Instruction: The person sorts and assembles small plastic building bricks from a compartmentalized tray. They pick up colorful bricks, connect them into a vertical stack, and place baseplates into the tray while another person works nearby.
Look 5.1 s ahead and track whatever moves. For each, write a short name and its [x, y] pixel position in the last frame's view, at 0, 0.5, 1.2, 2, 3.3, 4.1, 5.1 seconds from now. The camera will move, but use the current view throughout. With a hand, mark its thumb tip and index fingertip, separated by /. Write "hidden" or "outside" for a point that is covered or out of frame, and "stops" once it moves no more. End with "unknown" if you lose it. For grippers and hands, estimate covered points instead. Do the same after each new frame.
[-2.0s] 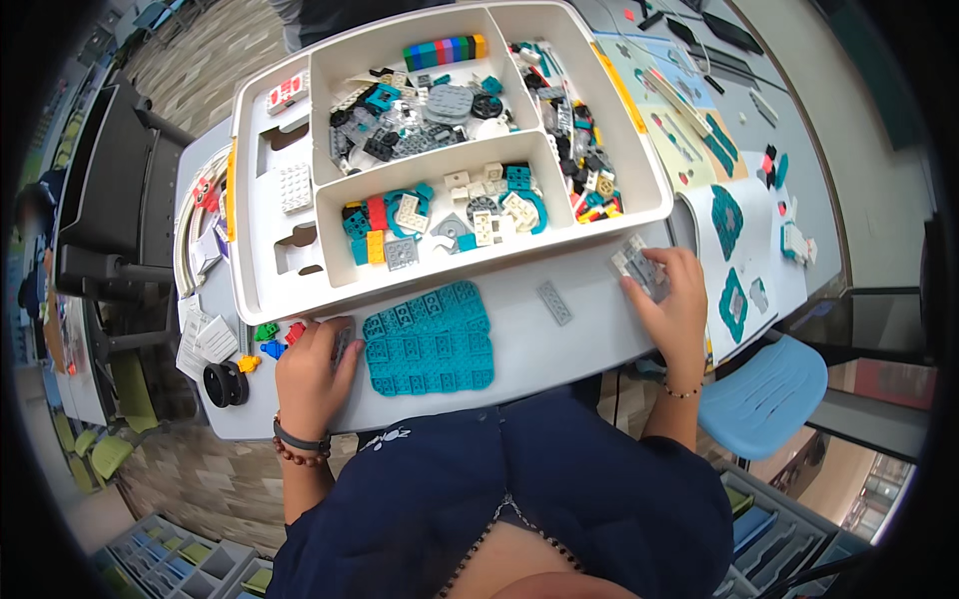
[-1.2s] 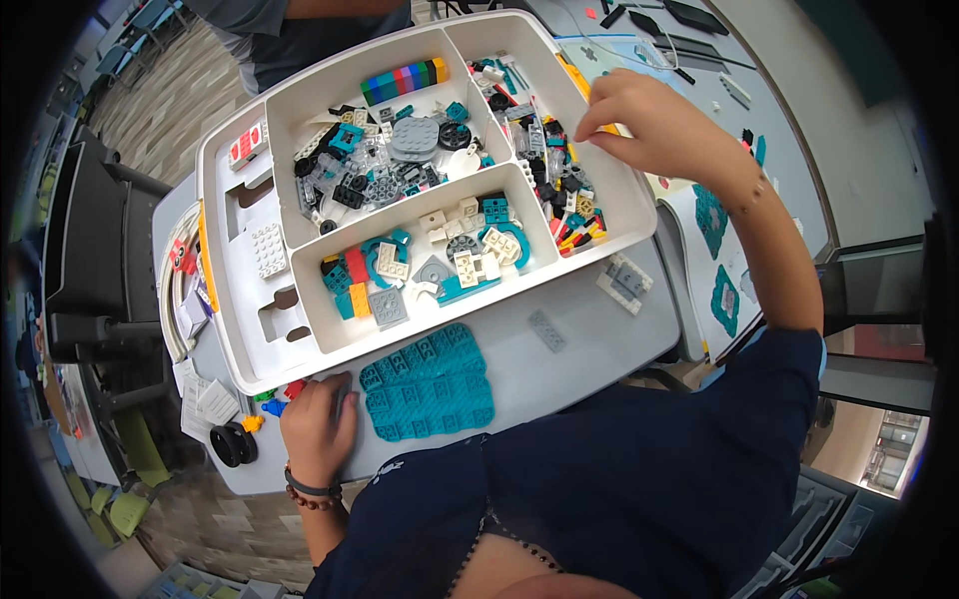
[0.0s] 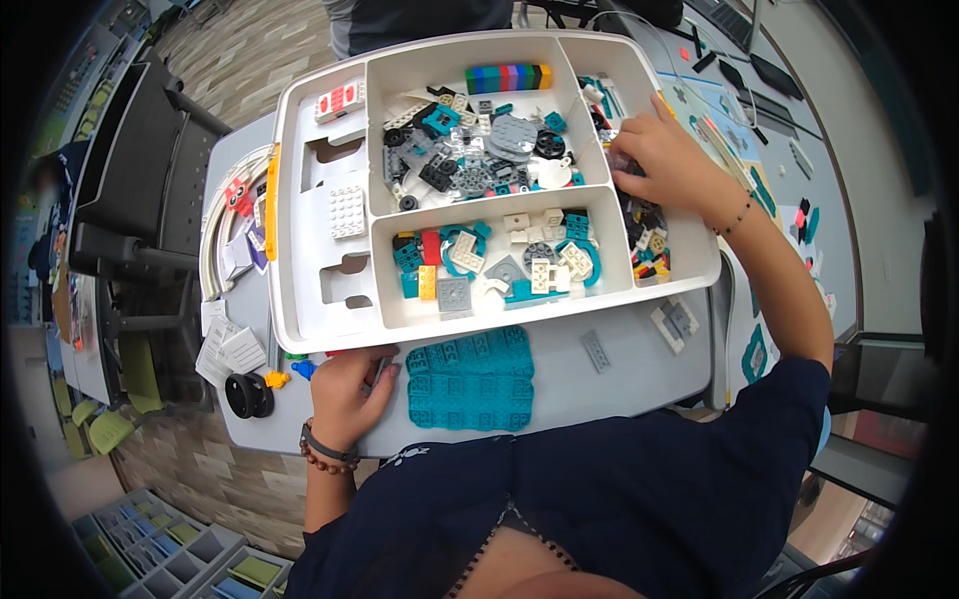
right hand: [622, 175]/[627, 162] [653, 183]/[647, 162] [488, 139]/[483, 113] [670, 210]/[661, 180] [552, 265]/[535, 254] [532, 270]/[526, 255] [542, 235]/[528, 216]

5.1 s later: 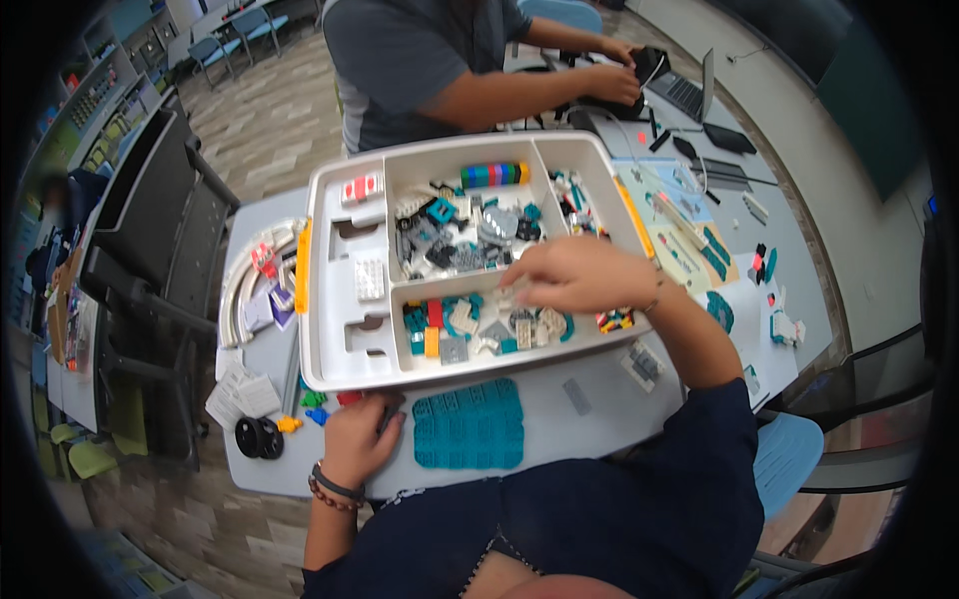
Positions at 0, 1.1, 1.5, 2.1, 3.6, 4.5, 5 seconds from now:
multicolored brick stack: [494, 175] [494, 175] [494, 175] [494, 175] [494, 175] [483, 172] [478, 235]
yellow brick: [432, 343] [432, 343] [455, 336] [493, 326] [529, 214] [576, 148] [518, 191]
left hand: [402, 417]/[399, 405] [364, 357]/[380, 349] [395, 361]/[396, 355] [398, 368]/[399, 358] [419, 323]/[418, 307] [484, 196]/[481, 183] [481, 249]/[471, 238]
right hand: [527, 298]/[516, 286] [619, 285]/[606, 268] [459, 349]/[431, 342] [515, 349]/[506, 339] [537, 207]/[524, 200] [585, 148]/[572, 134] [536, 195]/[531, 190]

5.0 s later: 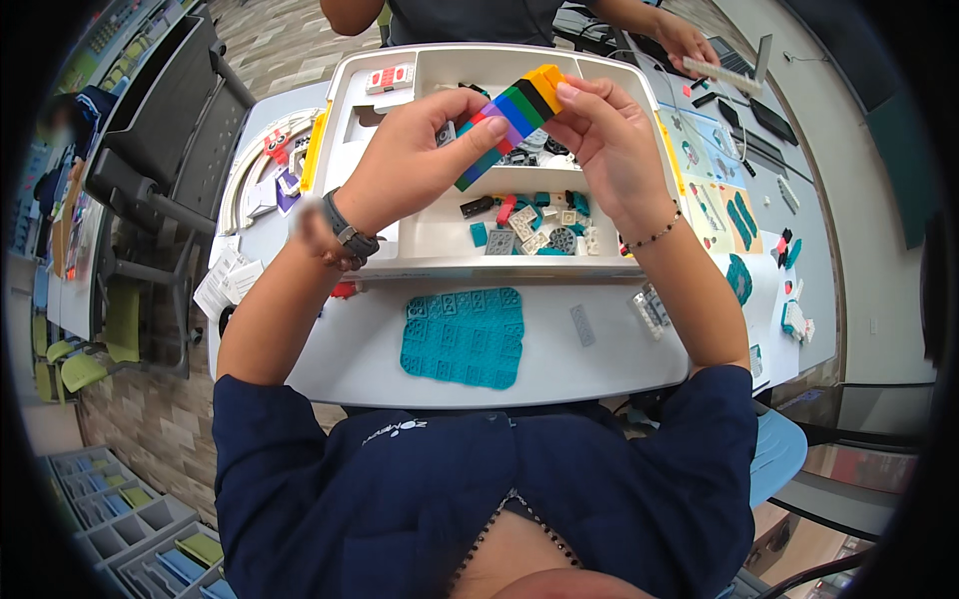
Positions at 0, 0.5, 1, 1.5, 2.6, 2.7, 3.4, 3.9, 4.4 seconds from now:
multicolored brick stack: [502, 123] [495, 157] [430, 148] [418, 139] [462, 168] [463, 169] [414, 149] [389, 158] [417, 167]
yellow brick: [551, 79] [546, 109] [492, 134] [476, 155] stops
red brick: [505, 210] [505, 210] [505, 210] [507, 215] [503, 146] [504, 149] [426, 83] [392, 91] [414, 105]
left hand: [504, 130]/[494, 126] [502, 165]/[487, 152] [427, 130]/[443, 132] [414, 128]/[434, 122] [468, 173]/[455, 167] [468, 175]/[454, 164] [402, 121]/[423, 120] [375, 105]/[406, 113] [393, 114]/[431, 125]
right hand: [570, 88]/[565, 85] [564, 120]/[562, 129] [529, 188]/[508, 176] [519, 217]/[509, 206] [519, 117]/[489, 127] [518, 122]/[490, 132] [493, 143]/[486, 149] [491, 224]/[485, 209] [488, 190]/[495, 184]

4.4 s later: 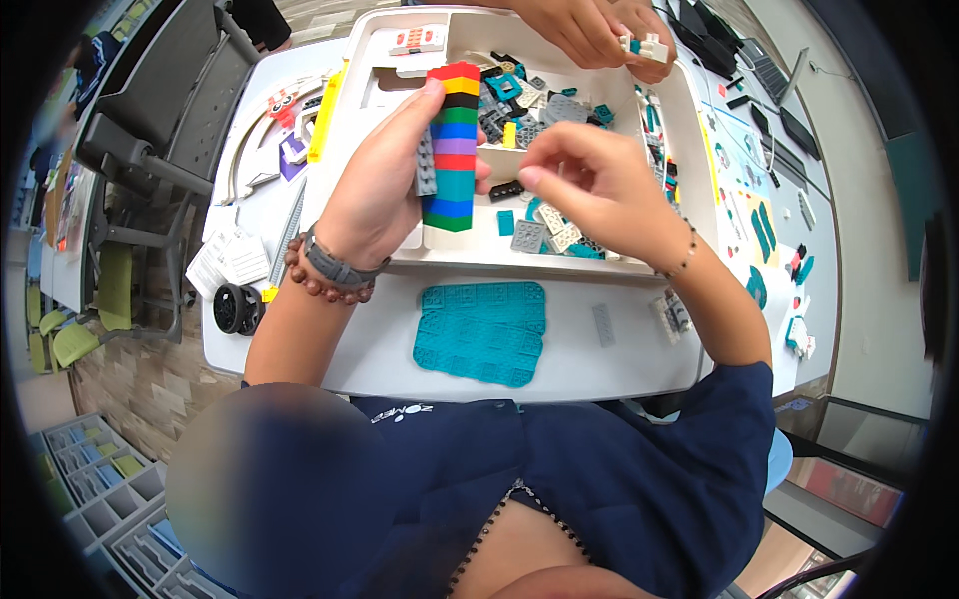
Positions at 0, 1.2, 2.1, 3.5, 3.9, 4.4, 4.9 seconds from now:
multicolored brick stack: [453, 147] [711, 279] [709, 310] [688, 324] [684, 326] [716, 339] [666, 333]
red brick: [454, 73] [724, 205] [732, 252] [709, 269] [706, 270] [747, 304] [670, 310]
gray studded piece: [426, 162] [430, 214] hidden [462, 168] hidden hidden hidden
left hand: [428, 81]/[470, 98] [445, 145]/[486, 158] unknown
right hand: [530, 179]/[537, 173] [732, 308]/[692, 246] [728, 324]/[693, 292] [705, 347]/[675, 290] [703, 349]/[670, 296] [725, 357]/[709, 307] [627, 348]/[655, 329]

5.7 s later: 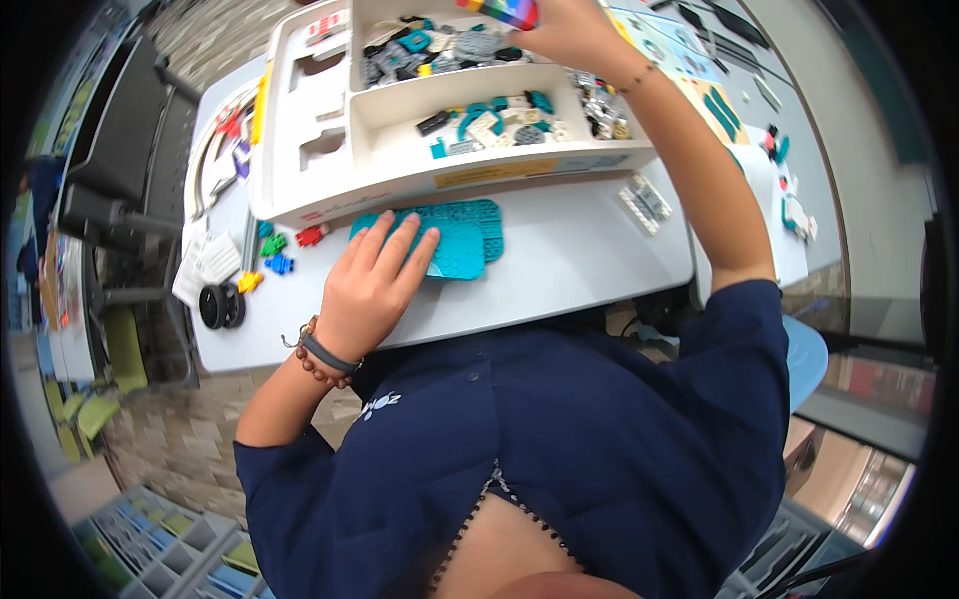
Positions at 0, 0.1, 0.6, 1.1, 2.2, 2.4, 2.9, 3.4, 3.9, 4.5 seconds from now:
multicolored brick stack: [502, 9] [526, 12] [654, 205] [578, 33] [321, 171] [280, 137] [284, 125] [296, 116] [295, 112] [294, 120]
yellow brick: [424, 70] [424, 70] [424, 70] [424, 70] [424, 70] [424, 70] [424, 70] [424, 70] [424, 70] [417, 89]
red brick: [634, 192] [635, 192] [636, 191] [549, 16] [267, 133] [260, 73] [270, 82] [281, 77] [282, 85] [289, 81]
gray and white plate assembly: [644, 204] [644, 204] [636, 211] [546, 56] [428, 54] [428, 54] [428, 54] [428, 54] [428, 54] hidden
teal rounded baseplate: [429, 247] [435, 241] [457, 239] [455, 238] [431, 241] stops
left hand: [403, 263]/[428, 231] [407, 263]/[434, 224] [427, 284]/[444, 227] [432, 266]/[448, 220] [265, 125]/[349, 100] [211, 75]/[302, 51] [237, 79]/[307, 61] [251, 76]/[315, 64] stops
right hand: [525, 28]/[535, 17] [539, 37]/[548, 20] [641, 224]/[665, 191] [555, 88]/[572, 49] [534, 215]/[499, 143] [535, 79]/[526, 77] [483, 145]/[473, 146] [534, 139]/[525, 143] [523, 100]/[508, 104] [435, 83]/[420, 83]

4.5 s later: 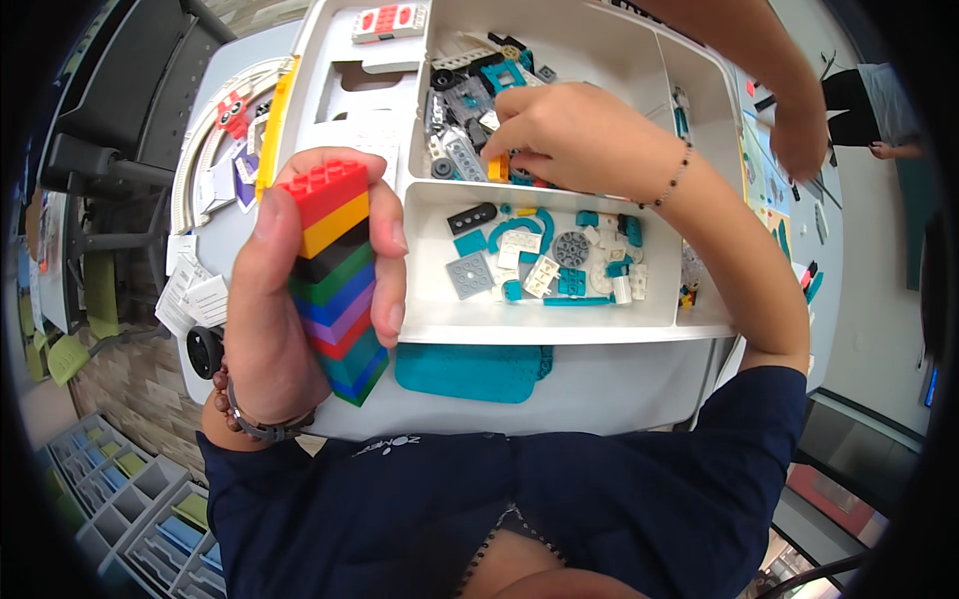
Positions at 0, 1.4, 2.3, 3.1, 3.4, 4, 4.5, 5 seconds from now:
multicolored brick stack: [337, 288] [602, 218] [853, 164] [826, 191] [877, 269] [765, 453] [571, 375] [557, 268]
yellow brick: [499, 166] [696, 208] [882, 197] [854, 231] [904, 373] [772, 591] [648, 564] [434, 405]
red brick: [327, 190] [630, 201] [863, 165] [836, 199] [851, 288] [799, 534] [759, 478] [548, 260]
left hand: [245, 178]/[380, 157] [599, 212]/[688, 164] [851, 204]/[884, 164] [799, 223]/[861, 186] [758, 272]/[868, 245] [662, 550]/[713, 589] [655, 530]/[645, 506] [564, 441]/[604, 296]
right hand: [522, 158]/[501, 151] [689, 253]/[658, 194] [884, 177]/[841, 113] [880, 219]/[823, 101] [907, 307]/[869, 135] [824, 503]/[774, 184] [724, 430]/[614, 226] [710, 414]/[620, 197]

